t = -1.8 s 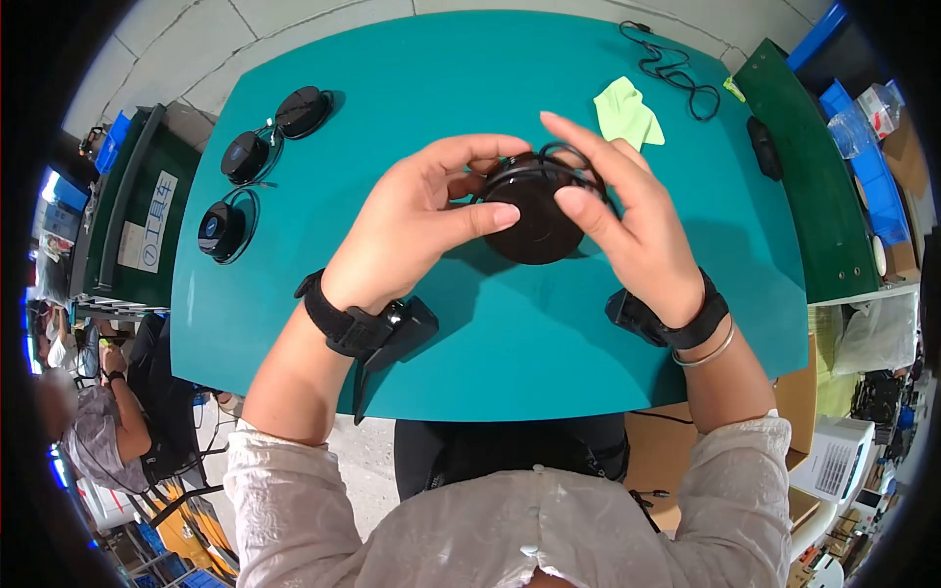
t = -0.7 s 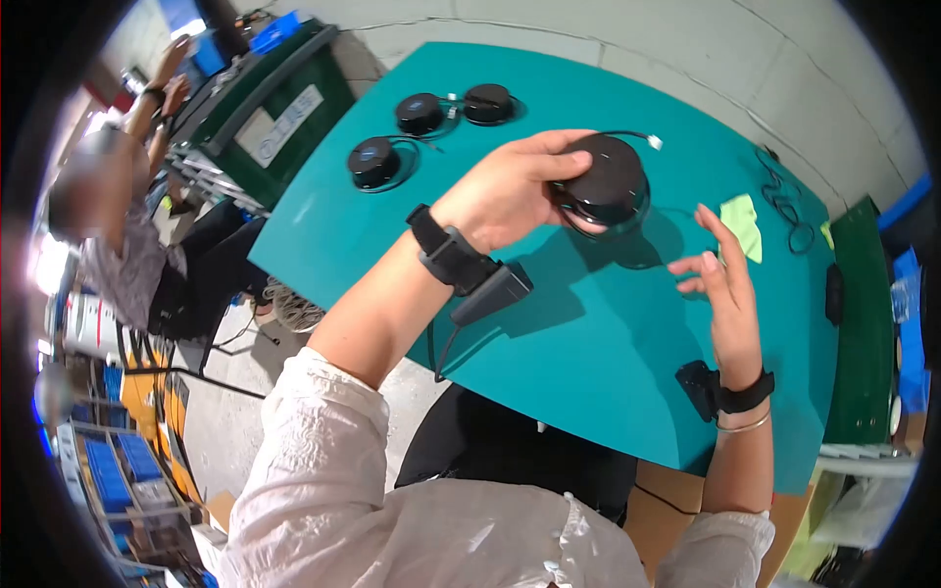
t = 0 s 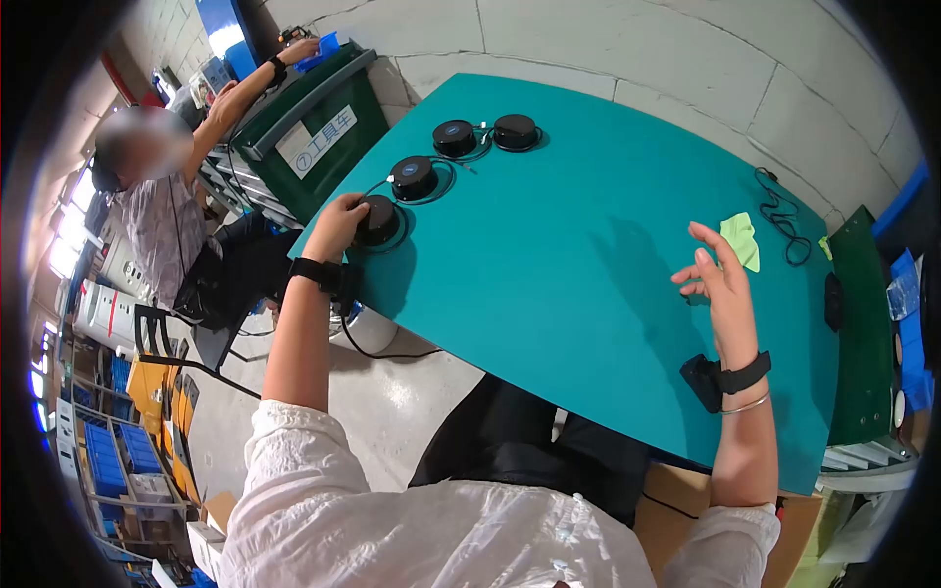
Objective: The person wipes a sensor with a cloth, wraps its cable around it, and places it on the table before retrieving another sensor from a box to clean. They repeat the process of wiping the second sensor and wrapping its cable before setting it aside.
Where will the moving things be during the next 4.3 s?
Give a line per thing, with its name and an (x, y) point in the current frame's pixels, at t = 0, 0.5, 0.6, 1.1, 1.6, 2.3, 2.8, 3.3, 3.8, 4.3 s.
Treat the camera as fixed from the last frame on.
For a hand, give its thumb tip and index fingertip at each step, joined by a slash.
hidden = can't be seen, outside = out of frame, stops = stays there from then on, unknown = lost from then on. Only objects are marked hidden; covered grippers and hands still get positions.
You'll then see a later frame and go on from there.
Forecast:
round black sensor with cable: hidden hidden hidden (751, 535) (751, 535) (747, 523) (805, 538) (805, 474) (686, 204) (677, 208)
left hand: (368, 203)/(367, 201) (529, 159)/(568, 146) (640, 192)/(663, 179) (602, 187)/(610, 199) (570, 175)/(581, 191) (545, 165)/(558, 177) (571, 178)/(584, 188) (666, 210)/(684, 212) (652, 155)/(696, 175) (655, 212)/(676, 190)
right hand: (702, 249)/(693, 228) (851, 363)/(850, 324) (867, 436)/(876, 407) (729, 563)/(727, 562) (741, 527)/(742, 524) (731, 526)/(752, 527) (791, 535)/(809, 541) (767, 492)/(827, 449) (672, 247)/(712, 158) (677, 266)/(698, 191)

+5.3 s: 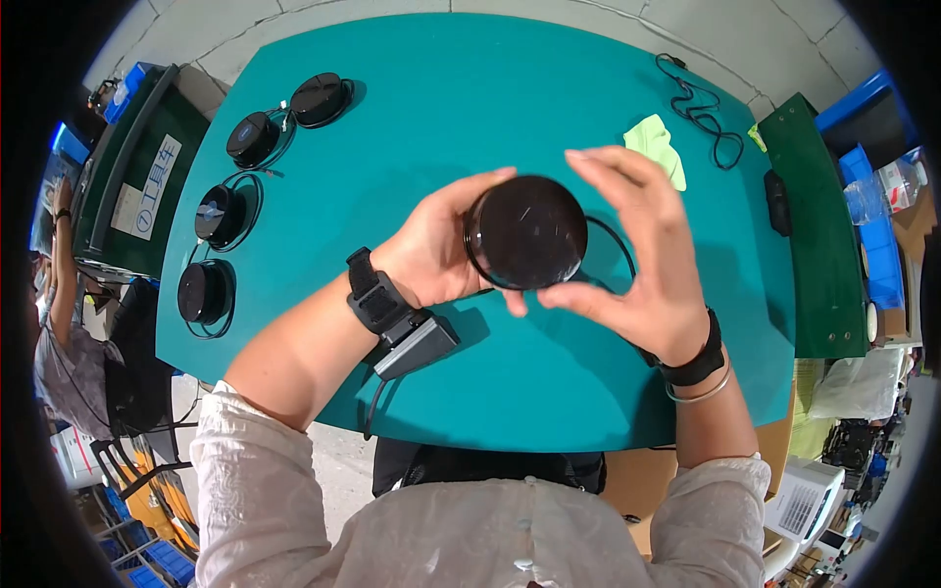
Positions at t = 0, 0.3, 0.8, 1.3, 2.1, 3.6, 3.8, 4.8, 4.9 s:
round black sensor with cable: (525, 234) (526, 265) (573, 206) (565, 188) (551, 181) (561, 216) (524, 144) (567, 178) (566, 180)
light green cloth: (656, 148) (656, 148) (656, 148) (656, 148) (648, 164) (572, 160) (560, 176) (649, 201) (649, 203)
left hand: (494, 166)/(556, 203) (511, 174)/(551, 217) (504, 171)/(556, 185) (533, 218)/(550, 151) (514, 176)/(542, 143) (532, 191)/(558, 163) (504, 164)/(530, 147) (511, 182)/(538, 138) (513, 181)/(537, 146)
right hand: (554, 280)/(591, 147) (536, 330)/(540, 206) (554, 274)/(602, 159) (569, 249)/(598, 150) (658, 198)/(661, 168) (582, 248)/(565, 169) (567, 267)/(532, 218) (675, 181)/(626, 160) (679, 188)/(628, 167)

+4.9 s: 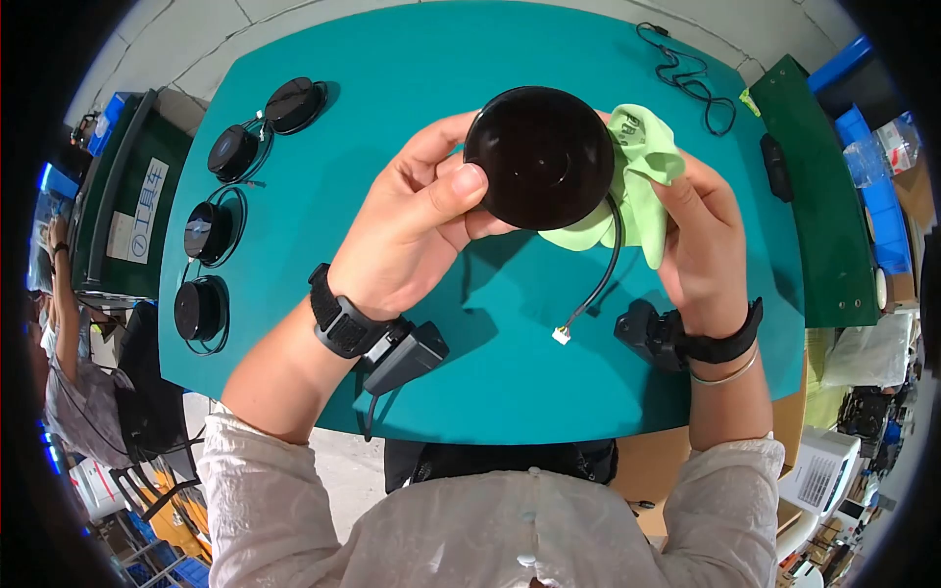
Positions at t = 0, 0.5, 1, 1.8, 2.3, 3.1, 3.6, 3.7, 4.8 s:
round black sensor with cable: (538, 157) (549, 189) (537, 195) (524, 177) (581, 167) (558, 190) (552, 189) (551, 184) (561, 187)
light green cloth: (635, 173) (630, 190) (599, 199) (575, 247) (554, 223) (652, 166) (625, 192) (619, 269) (594, 263)
left hand: (474, 164)/(507, 125) (491, 194)/(513, 127) (516, 219)/(522, 128) (548, 238)/(511, 122) (532, 218)/(499, 108) (515, 214)/(516, 141) (517, 212)/(518, 135) (515, 210)/(516, 133) (551, 242)/(544, 129)
right hand: (665, 155)/(608, 137) (629, 214)/(606, 121) (579, 203)/(582, 129) (580, 206)/(569, 166) (597, 170)/(604, 123) (696, 134)/(665, 108) (571, 213)/(589, 141) (574, 208)/(585, 165) (611, 162)/(579, 152)

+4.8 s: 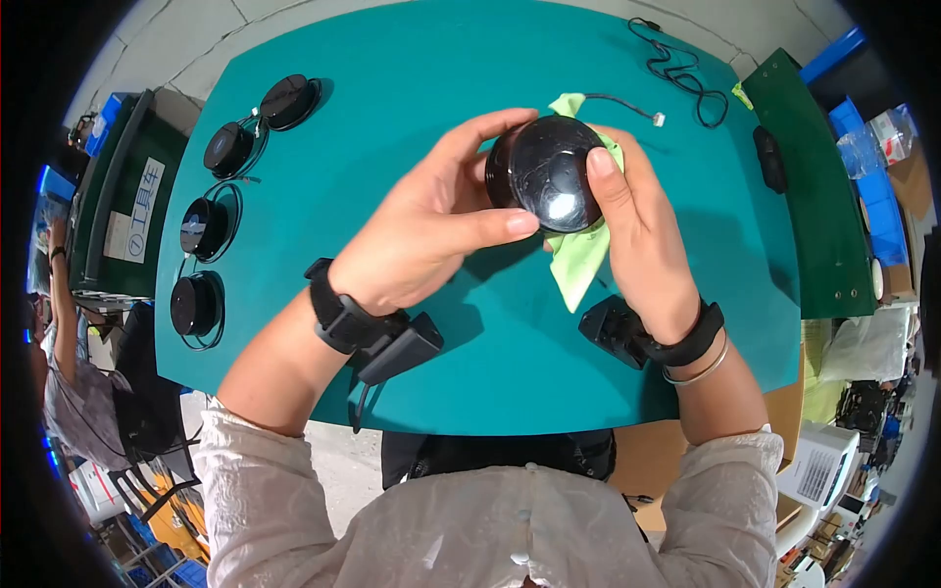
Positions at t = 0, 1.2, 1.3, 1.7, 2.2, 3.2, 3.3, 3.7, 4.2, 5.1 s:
round black sensor with cable: (548, 173) (476, 132) (477, 117) (495, 144) (496, 156) (444, 131) (422, 130) (475, 165) (560, 131) (519, 174)
light green cloth: (582, 247) (544, 136) (547, 136) (613, 177) (551, 220) (586, 224) (580, 226) (653, 157) (666, 162) (666, 162)
left hand: (538, 225)/(532, 118) (466, 148)/(535, 154) (421, 119)/(516, 137) (464, 136)/(520, 115) (499, 195)/(500, 112) (436, 120)/(435, 90) (413, 108)/(418, 86) (467, 146)/(472, 109) (513, 155)/(507, 124) (528, 214)/(512, 168)
right hand: (597, 146)/(567, 141) (536, 239)/(492, 193) (537, 236)/(493, 201) (627, 170)/(589, 125) (550, 221)/(512, 132) (580, 174)/(554, 146) (577, 177)/(546, 144) (682, 119)/(661, 101) (573, 162)/(579, 115) (519, 215)/(525, 164)

